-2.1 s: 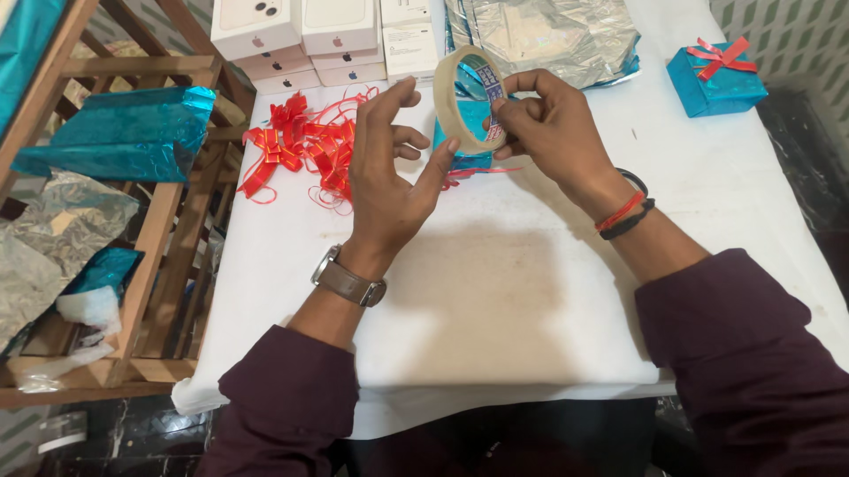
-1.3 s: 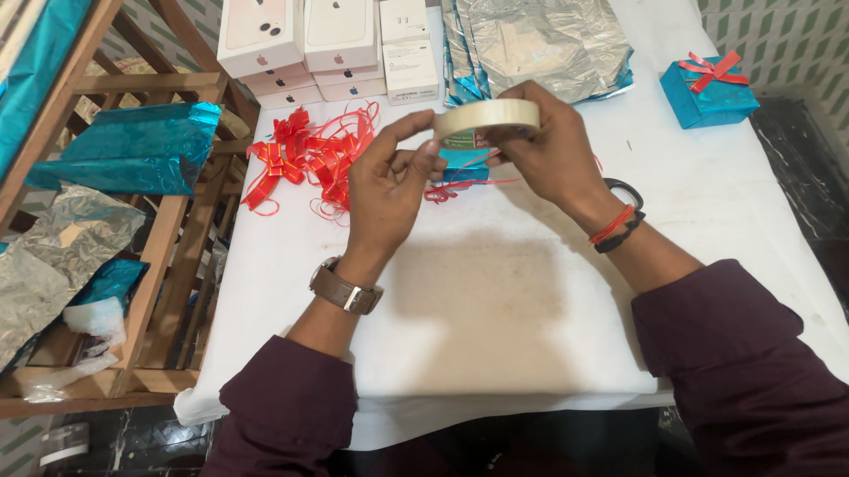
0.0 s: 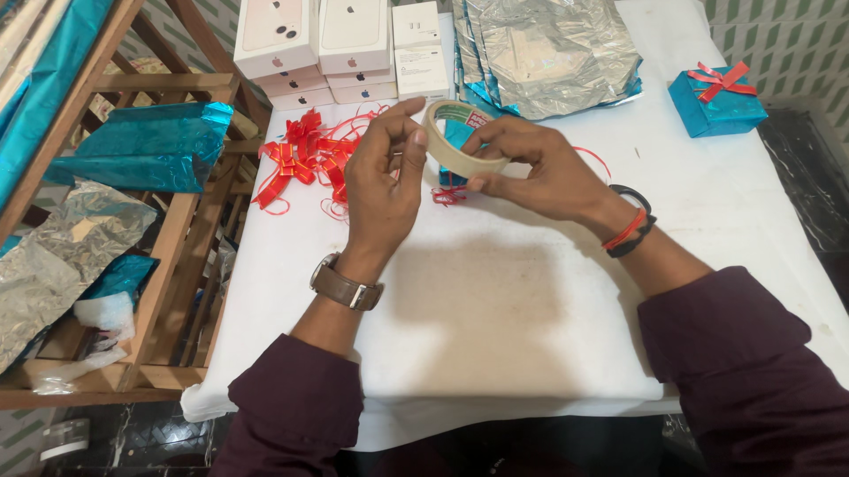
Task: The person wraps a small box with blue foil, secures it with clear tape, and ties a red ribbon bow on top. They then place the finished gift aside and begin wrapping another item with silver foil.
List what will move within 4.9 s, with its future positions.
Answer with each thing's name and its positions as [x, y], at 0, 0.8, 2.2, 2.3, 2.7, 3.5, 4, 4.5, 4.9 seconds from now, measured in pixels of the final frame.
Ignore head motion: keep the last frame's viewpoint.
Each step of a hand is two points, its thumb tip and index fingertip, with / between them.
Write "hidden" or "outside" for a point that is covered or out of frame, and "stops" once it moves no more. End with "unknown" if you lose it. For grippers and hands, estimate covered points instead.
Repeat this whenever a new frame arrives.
clear tape roll: [467, 138] [435, 105] [421, 109] [417, 106] [441, 117] [464, 130] stops
black-handled scissors: [610, 197] [610, 197] [503, 225] [434, 231] [416, 217] [436, 211] [440, 212] [443, 241] [603, 168]
small piece of clear tape: hidden hidden hidden hidden hidden hidden hidden [387, 145] [410, 152]
left hand: [419, 135]/[420, 126] [346, 122]/[357, 125] [343, 119]/[357, 122] [339, 119]/[353, 123] [360, 126]/[369, 132] [381, 133]/[390, 141] [382, 134]/[391, 140] [372, 136]/[383, 137] [377, 131]/[388, 136]
right hand: [474, 188]/[477, 178] [547, 91]/[555, 100] [538, 275]/[498, 252] [494, 263]/[446, 264] [445, 230]/[417, 244] [445, 236]/[432, 244] [441, 234]/[441, 246] [469, 284]/[433, 276] [576, 213]/[608, 125]

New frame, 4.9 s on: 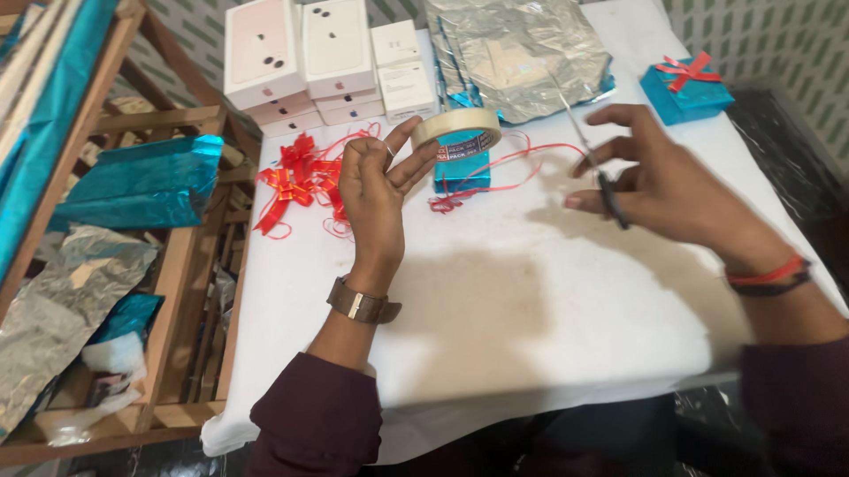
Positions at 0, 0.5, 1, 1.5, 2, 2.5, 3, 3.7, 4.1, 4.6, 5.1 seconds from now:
clear tape roll: [456, 135] [460, 147] [420, 117] [433, 122] [433, 124] [547, 191] [548, 249] stops
black-handled scissors: [593, 162] [635, 210] stops
small piece of clear tape: [409, 163] [441, 170] [476, 177] [482, 179] [487, 177] hidden hidden [476, 166] [475, 163] [477, 162] [470, 164]
left hand: [376, 146]/[387, 150] [414, 153]/[412, 150] [463, 175]/[419, 141] [474, 180]/[442, 151] [476, 182]/[437, 149] [539, 255]/[517, 209] [535, 252]/[519, 214] [470, 171]/[472, 160] [460, 167]/[462, 158] [464, 167]/[469, 159] [454, 167]/[447, 144]
right hand: [572, 207]/[592, 123] [621, 206]/[618, 172] [508, 137]/[490, 172] [492, 179]/[486, 190] [507, 170]/[497, 181] [621, 44]/[586, 69] [594, 73]/[518, 130] [509, 149]/[478, 179] [495, 157]/[476, 151] [489, 170]/[481, 146] [492, 167]/[487, 137]

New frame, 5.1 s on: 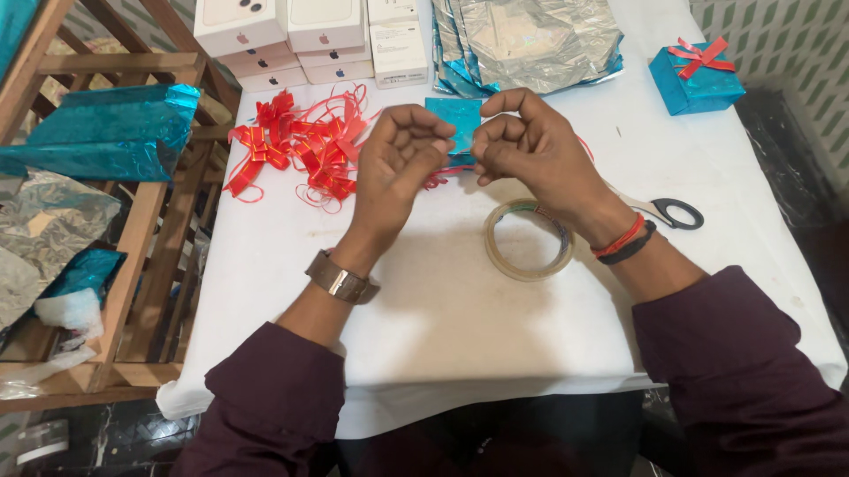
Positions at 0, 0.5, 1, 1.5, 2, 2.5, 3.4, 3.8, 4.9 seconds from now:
red ribbon bow with long strings: [436, 179] [436, 179] [436, 179] [436, 179] [436, 179] [436, 179] [447, 178] [461, 155] [468, 149]
small piece of clear tape: [462, 142] [468, 154] [459, 138] [464, 145] [465, 147] [468, 152] [465, 93] [470, 80] [478, 81]
left hand: [444, 144]/[438, 117] [458, 157]/[466, 145] [437, 142]/[441, 136] [445, 152]/[455, 143] [453, 153]/[452, 140] [459, 157]/[458, 138] [446, 190]/[422, 180] [455, 172]/[446, 132] [459, 161]/[443, 131]
right hand: [485, 148]/[484, 113] [483, 154]/[474, 127] [493, 129]/[477, 122] [476, 147]/[468, 147] [475, 153]/[468, 146] [480, 162]/[474, 152] [480, 180]/[476, 100] [497, 159]/[484, 78] [484, 150]/[492, 84]

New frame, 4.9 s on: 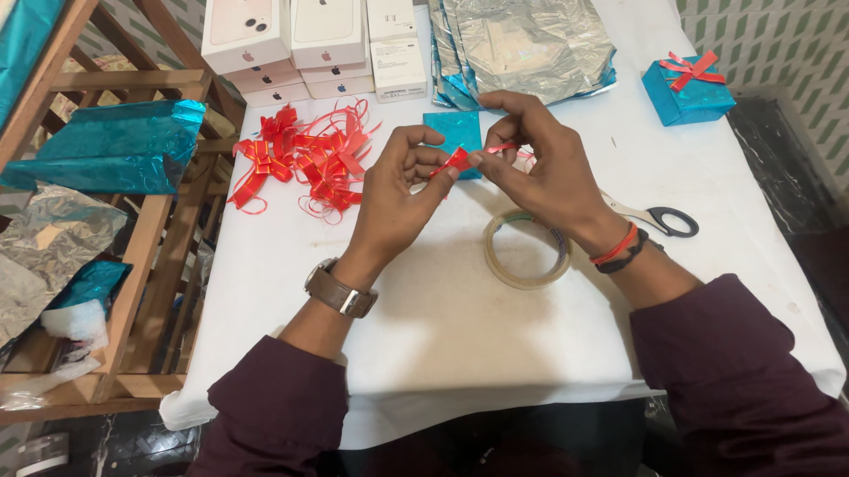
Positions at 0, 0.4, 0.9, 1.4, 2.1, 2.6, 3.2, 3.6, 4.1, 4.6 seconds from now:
red ribbon bow with long strings: [460, 160] [460, 159] [470, 169] [447, 158] [458, 166] [432, 156] [430, 157] [435, 158] [446, 161] [449, 168]
left hand: [454, 172]/[438, 144] [452, 169]/[441, 144] [464, 190]/[474, 167] [447, 175]/[451, 140] [458, 184]/[461, 152] [439, 166]/[443, 136] [437, 167]/[441, 134] [433, 160]/[443, 134] [440, 166]/[447, 133] [443, 167]/[446, 132]
right hand: [479, 162]/[485, 99] [481, 151]/[486, 101] [486, 144]/[494, 91] [485, 162]/[469, 136] [490, 166]/[471, 102] [498, 163]/[450, 132] [484, 159]/[443, 146] [485, 156]/[443, 149] [469, 169]/[459, 136] [473, 168]/[461, 152]

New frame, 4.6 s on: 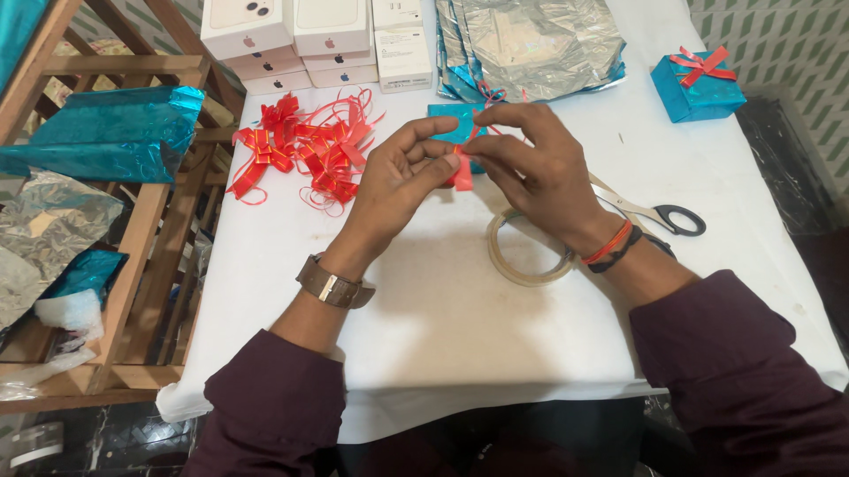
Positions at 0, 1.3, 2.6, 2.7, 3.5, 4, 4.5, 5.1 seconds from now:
small blue foil-wrapped box: [458, 136] [465, 142] [457, 133] [460, 133] [472, 143] [464, 110] [459, 106] [457, 109]
red ribbon bow with long strings: [462, 162] [483, 104] [469, 122] [472, 121] [492, 147] [471, 131] [461, 129] [468, 130]
left hand: [452, 161]/[455, 125] [470, 184]/[424, 119] [468, 183]/[422, 84] [467, 181]/[426, 86] [466, 197]/[444, 87] [419, 138]/[408, 92] [409, 132]/[409, 83] [424, 153]/[386, 87]
right hand: [482, 162]/[470, 146] [496, 118]/[495, 95] [488, 136]/[507, 124] [489, 134]/[505, 126] [522, 106]/[507, 95] [514, 123]/[513, 109] [503, 127]/[504, 115] [509, 114]/[511, 97]

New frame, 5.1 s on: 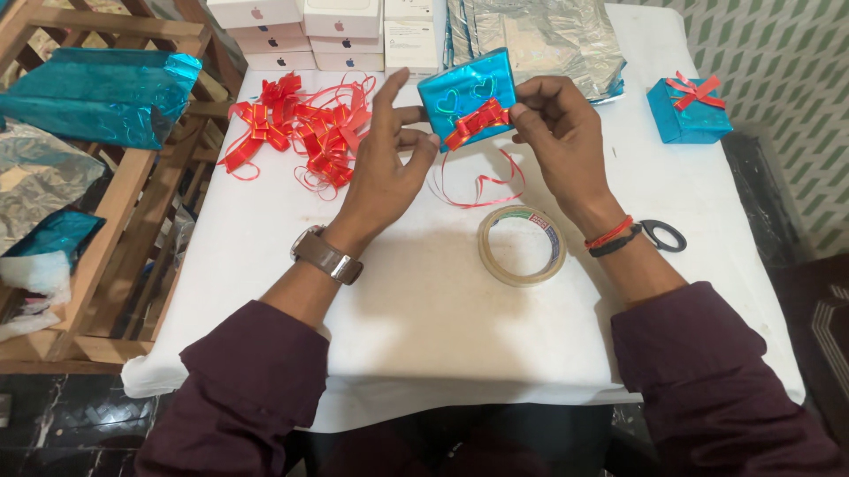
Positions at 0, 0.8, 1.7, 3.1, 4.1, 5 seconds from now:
small blue foil-wrapped box: [468, 101] [480, 101] [490, 83] [489, 115] [513, 93] [506, 123]
red ribbon bow with long strings: [478, 123] [486, 101] hidden [482, 142] [528, 102] [528, 134]
left hand: [432, 142]/[400, 72] [432, 116]/[430, 79] [439, 124]/[435, 94] [439, 142]/[448, 107] [479, 168]/[470, 116] [476, 160]/[461, 127]
right hand: [519, 111]/[522, 94] [538, 96]/[526, 98] [533, 101]/[532, 101] [537, 97]/[533, 116] [593, 69]/[536, 65] [544, 106]/[529, 59]

